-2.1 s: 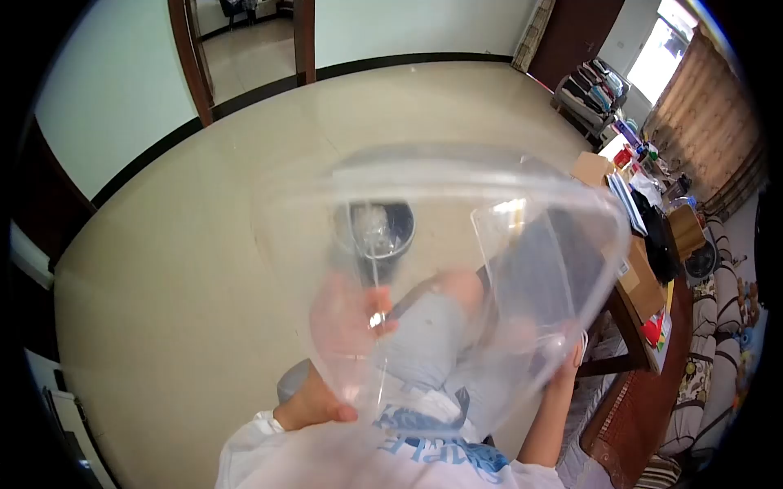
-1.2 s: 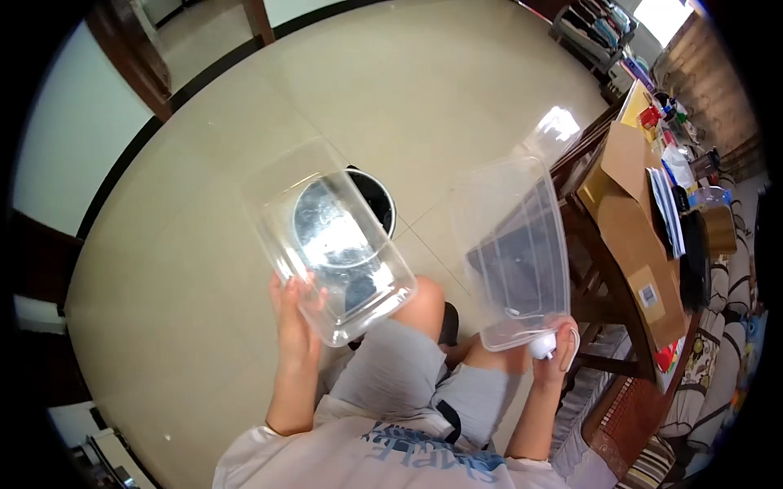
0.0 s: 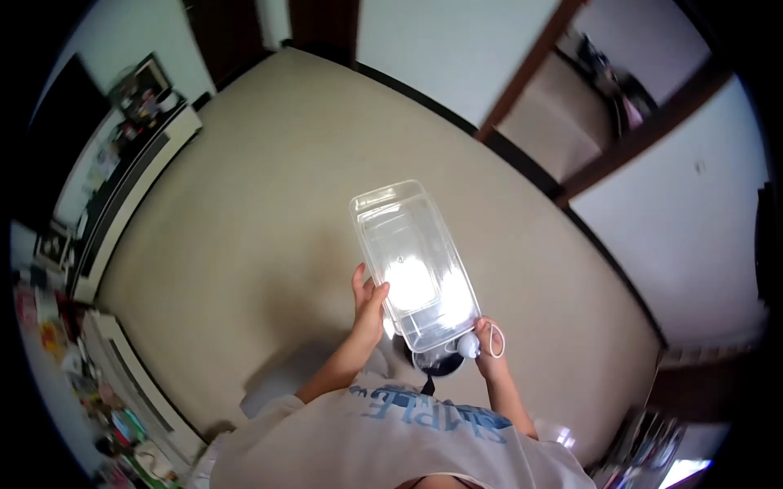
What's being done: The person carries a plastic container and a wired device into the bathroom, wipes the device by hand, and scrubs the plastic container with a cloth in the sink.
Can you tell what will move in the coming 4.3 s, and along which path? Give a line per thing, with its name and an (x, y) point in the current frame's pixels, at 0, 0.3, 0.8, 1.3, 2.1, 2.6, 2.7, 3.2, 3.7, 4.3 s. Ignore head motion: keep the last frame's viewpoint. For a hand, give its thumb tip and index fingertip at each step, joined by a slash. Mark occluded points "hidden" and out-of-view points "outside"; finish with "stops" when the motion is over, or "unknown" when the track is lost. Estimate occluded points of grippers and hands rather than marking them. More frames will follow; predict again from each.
clear plastic container: (414, 264) (339, 201) (312, 156) (306, 76) (260, 26) (236, 23) (228, 25) (214, 22) (206, 15) (194, 16)
translucent plastic lid: (418, 276) (344, 209) (316, 158) (310, 77) (262, 27) (238, 23) (229, 25) (216, 21) (207, 14) (195, 15)
small white device with cord: (470, 346) (447, 263) (454, 158) (390, 72) outside outside outside (208, 1) (193, 21) (190, 21)
dark brown door with metal handle: (228, 34) (228, 34) (228, 34) (228, 34) (228, 34) (228, 34) (228, 34) (228, 34) outside outside
left hand: (385, 285)/(365, 265) (315, 229)/(299, 223) (294, 177)/(285, 180) (297, 89)/(298, 90) (255, 27)/(254, 34) (232, 24)/(232, 30) (226, 25)/(225, 31) (210, 23)/(210, 28) (207, 13)/(205, 21) (192, 15)/(190, 23)
right hand: (481, 323)/(473, 331) (454, 233)/(439, 239) (452, 142)/(448, 144) (379, 65)/(379, 68) outside outside outside (204, 1)/outside (191, 21)/(191, 21) (185, 25)/(185, 24)

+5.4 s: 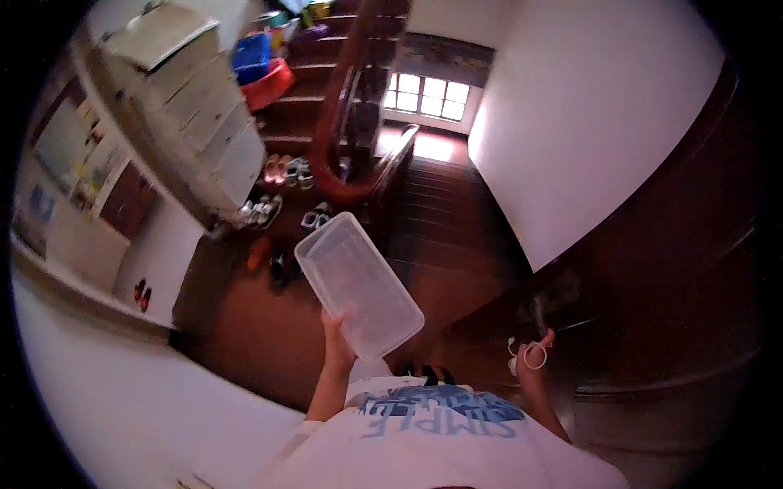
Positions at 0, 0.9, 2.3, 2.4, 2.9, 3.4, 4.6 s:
clear plastic container: (358, 286) (494, 206) (486, 298) (492, 305) (507, 335) (509, 338) (469, 339)
translucent plastic lid: (363, 291) (493, 209) (494, 296) (500, 302) (512, 335) (509, 338) (465, 337)
small white device with cord: (520, 362) (470, 377) (266, 448) (262, 449) (255, 449) (255, 452) (379, 461)
dark brown door with metal handle: (642, 312) (616, 414) outside stops
left hand: (342, 318)/(339, 296) (470, 188)/(482, 198) (497, 266)/(495, 286) (507, 272)/(499, 295) (485, 308)/(507, 316) (518, 307)/(510, 330) (484, 306)/(474, 328)
right hand: (527, 346)/(550, 329) (471, 378)/(509, 390) (249, 455)/(230, 484) (243, 456)/(223, 485) (234, 451)/(207, 475) (242, 445)/(219, 469) (393, 447)/outside

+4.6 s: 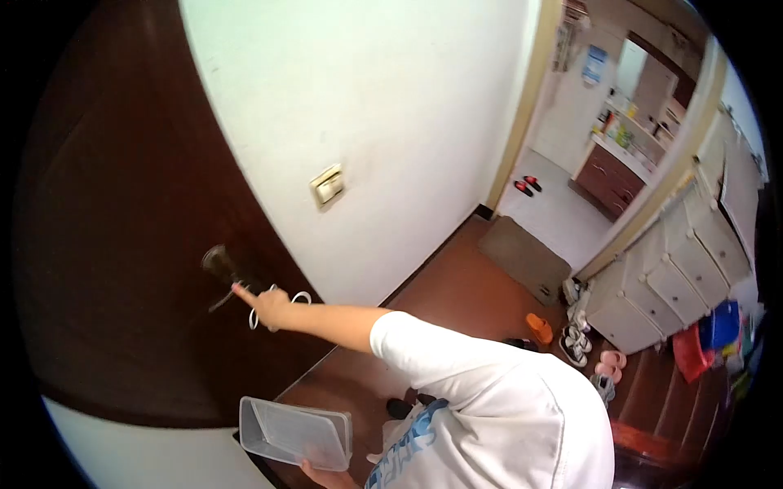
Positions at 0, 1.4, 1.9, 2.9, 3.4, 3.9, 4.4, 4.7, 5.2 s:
clear plastic container: (295, 434) (551, 173) (582, 146) (617, 144) (621, 149) (617, 155) (617, 162) (616, 165) (619, 156)
translucent plastic lid: (300, 434) (554, 173) (585, 145) (619, 143) (623, 148) (619, 155) (618, 160) (617, 163) (619, 155)
small white device with cord: (272, 306) (588, 222) (611, 192) (645, 162) (643, 143) (633, 138) (633, 140) (635, 138) (639, 149)
left hand: (303, 464)/(301, 445) (549, 164)/(551, 172) (581, 138)/(580, 143) (615, 140)/(610, 144) (623, 146)/(614, 149) (621, 155)/(613, 159) (622, 166)/(612, 164) (621, 167)/(617, 171) (625, 158)/(627, 163)
right hand: (274, 322)/(239, 285) (590, 227)/(590, 224) (612, 194)/(611, 190) (649, 162)/(646, 161) (645, 141)/(641, 140) (634, 136)/(632, 136) (632, 138)/(631, 138) (634, 136)/(633, 136) (639, 148)/(637, 148)

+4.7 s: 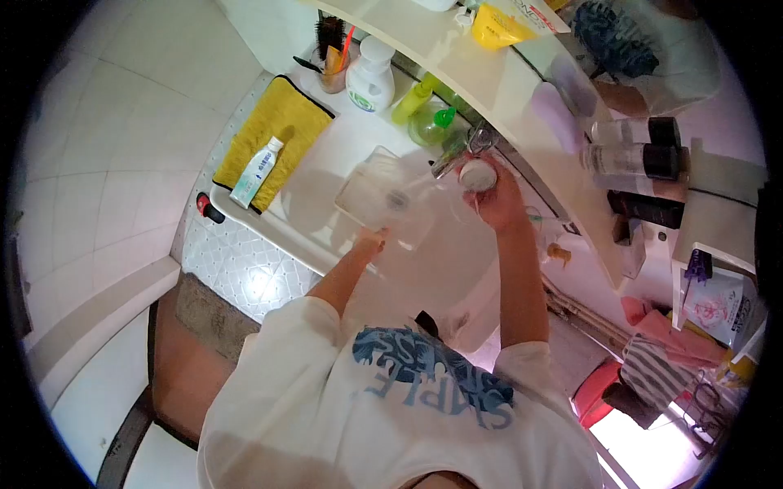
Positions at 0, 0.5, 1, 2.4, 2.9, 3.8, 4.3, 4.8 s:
small white device with cord: (477, 176) (462, 242) (419, 190) (414, 182) (413, 187) (418, 185) (416, 182) (406, 171)
left hand: (387, 224)/(375, 223) (395, 220)/(402, 238) (412, 188)/(414, 185) (396, 169)/(408, 172) (403, 173)/(414, 179) (410, 173)/(419, 181) (411, 170)/(420, 177) (405, 159)/(409, 163)
right hand: (492, 153)/(475, 157) (478, 226)/(465, 227) (425, 190)/(425, 179) (417, 180)/(418, 190) (415, 189)/(416, 178) (423, 186)/(422, 183) (423, 185)/(421, 184) (434, 188)/(431, 187)

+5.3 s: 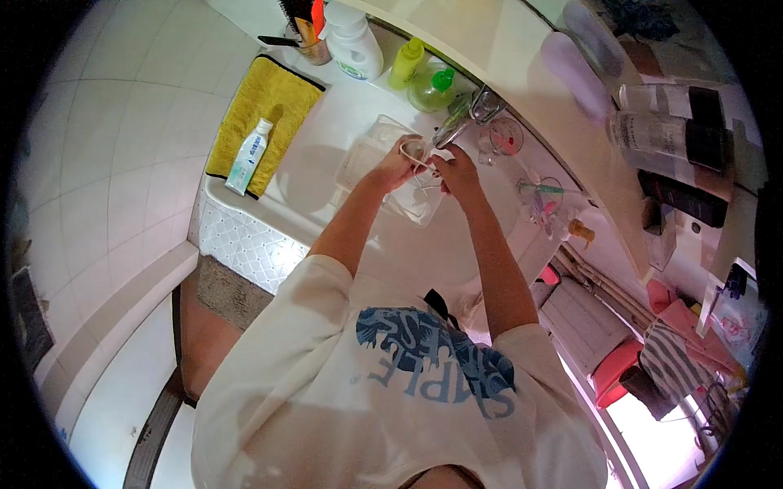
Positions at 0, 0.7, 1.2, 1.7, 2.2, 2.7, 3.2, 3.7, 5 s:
small white device with cord: (416, 152) (417, 150) (387, 135) (422, 154) (419, 151) (423, 151) (419, 152) (426, 149) (422, 159)
left hand: (419, 144)/(423, 139) (420, 140)/(431, 142) (368, 121)/(381, 124) (408, 142)/(419, 143) (409, 140)/(423, 144) (417, 139)/(428, 146) (406, 136)/(425, 151) (414, 137)/(431, 150) (410, 153)/(418, 168)
right hand: (433, 157)/(439, 149) (430, 164)/(435, 153) (512, 265)/(515, 269) (527, 333)/(508, 331) (486, 359)/(492, 351) (497, 278)/(506, 267) (419, 140)/(413, 142) (422, 151)/(420, 144) (423, 159)/(424, 155)

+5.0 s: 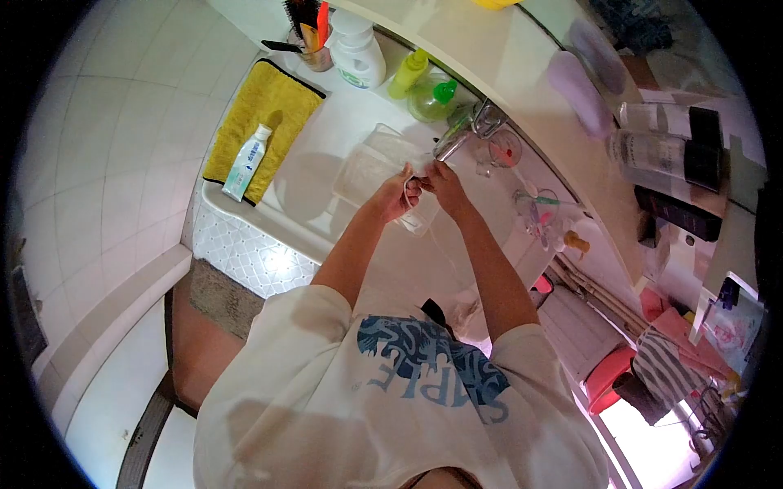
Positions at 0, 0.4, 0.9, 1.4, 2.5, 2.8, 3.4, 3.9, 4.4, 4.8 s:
small white device with cord: (421, 170) (420, 168) (420, 165) (420, 167) (420, 165) (422, 167) (423, 169) (417, 170) (445, 220) (485, 263)
chrome faucet lever: (487, 119) (487, 119) (487, 119) (487, 119) (487, 119) (487, 119) (487, 119) (487, 119) (484, 132) (528, 178)
left hand: (409, 163)/(417, 179) (408, 161)/(417, 177) (407, 161)/(416, 177) (410, 164)/(419, 183) (409, 169)/(415, 170) (417, 173)/(417, 170) (413, 176)/(418, 170) (396, 157)/(423, 163) (420, 216)/(459, 206) (482, 322)/(500, 271)
right hand: (422, 170)/(422, 165) (422, 173)/(422, 159) (424, 176)/(422, 166) (424, 171)/(425, 171) (426, 171)/(425, 154) (428, 165)/(432, 161) (426, 176)/(431, 162) (487, 175)/(507, 145) (474, 176)/(475, 143) (504, 238)/(512, 201)

